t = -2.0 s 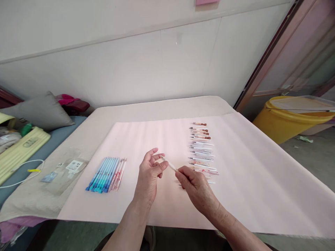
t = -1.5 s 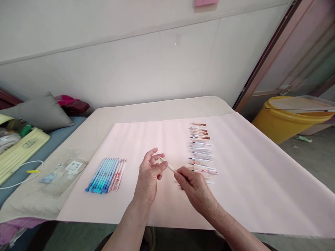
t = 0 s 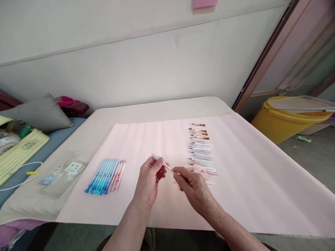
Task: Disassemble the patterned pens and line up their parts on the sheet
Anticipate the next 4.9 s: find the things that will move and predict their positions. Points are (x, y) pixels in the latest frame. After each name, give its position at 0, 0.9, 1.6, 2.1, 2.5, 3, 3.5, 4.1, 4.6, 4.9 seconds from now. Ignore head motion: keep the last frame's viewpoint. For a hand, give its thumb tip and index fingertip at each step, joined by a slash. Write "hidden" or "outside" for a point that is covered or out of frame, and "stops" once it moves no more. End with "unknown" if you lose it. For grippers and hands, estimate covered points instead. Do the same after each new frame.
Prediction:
white patterned pen body: (170, 169) (174, 162) (163, 163) (178, 171) (176, 171) (174, 169) (188, 156) (173, 130) stops
translucent patterned pen cap: (157, 157) (159, 160) (188, 161) hidden hidden hidden hidden hidden (170, 130) (170, 130)
left hand: (163, 159)/(165, 162) (162, 159)/(163, 160) (162, 161)/(160, 162) (184, 172)/(182, 174) (180, 167)/(181, 171) (176, 163)/(175, 169) (153, 158)/(153, 157) (149, 152)/(149, 151) (150, 155)/(151, 155) (143, 164)/(142, 162)
right hand: (177, 173)/(172, 175) (182, 169)/(175, 166) (188, 165)/(188, 169) (180, 168)/(176, 171) (181, 171)/(175, 174) (177, 172)/(169, 167) (190, 157)/(183, 153) (171, 131)/(169, 130) (181, 141)/(179, 138) (173, 166)/(172, 164)

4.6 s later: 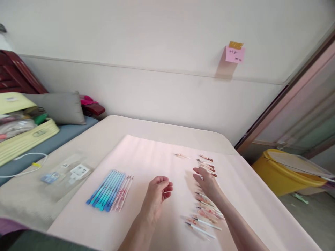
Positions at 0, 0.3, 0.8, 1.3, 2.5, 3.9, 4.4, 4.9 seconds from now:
pink-and-white patterned pen body: (127, 193) (127, 193) (153, 196) (184, 199) (182, 194) (180, 198) (180, 197) (181, 194)
translucent pink pen cap: hidden hidden hidden (184, 182) (179, 181) (177, 183) (176, 184) (165, 179)
left hand: (169, 181)/(169, 180) (158, 188)/(157, 184) (139, 184)/(140, 182) (189, 189)/(187, 186) (182, 185)/(176, 176) (181, 184)/(175, 176) (181, 183)/(179, 185) (168, 175)/(168, 181)
right hand: (195, 172)/(192, 168) (189, 199)/(185, 195) (192, 202)/(187, 201) (192, 194)/(187, 205) (188, 198)/(193, 212) (188, 201)/(182, 199) (190, 200)/(182, 197) (193, 202)/(186, 202)

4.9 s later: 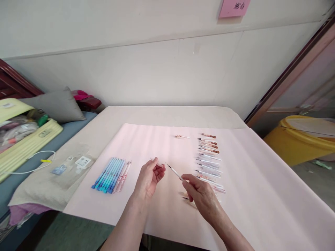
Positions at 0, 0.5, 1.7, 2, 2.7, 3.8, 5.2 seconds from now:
pink-and-white patterned pen body: (177, 174) (179, 173) (176, 177) (178, 179) (183, 176) (171, 170) (177, 142)
translucent pink pen cap: (157, 162) (160, 162) (160, 164) (166, 169) (163, 167) (189, 181) hidden
left hand: (159, 158)/(160, 164) (162, 159)/(164, 162) (161, 159)/(163, 163) (167, 164)/(168, 168) (163, 162)/(163, 166) (173, 170)/(172, 171) (171, 171)/(171, 169)
right hand: (184, 181)/(179, 181) (186, 179)/(181, 179) (184, 183)/(179, 184) (188, 187)/(182, 182) (193, 186)/(187, 180) (193, 182)/(190, 185) (183, 146)/(177, 144)

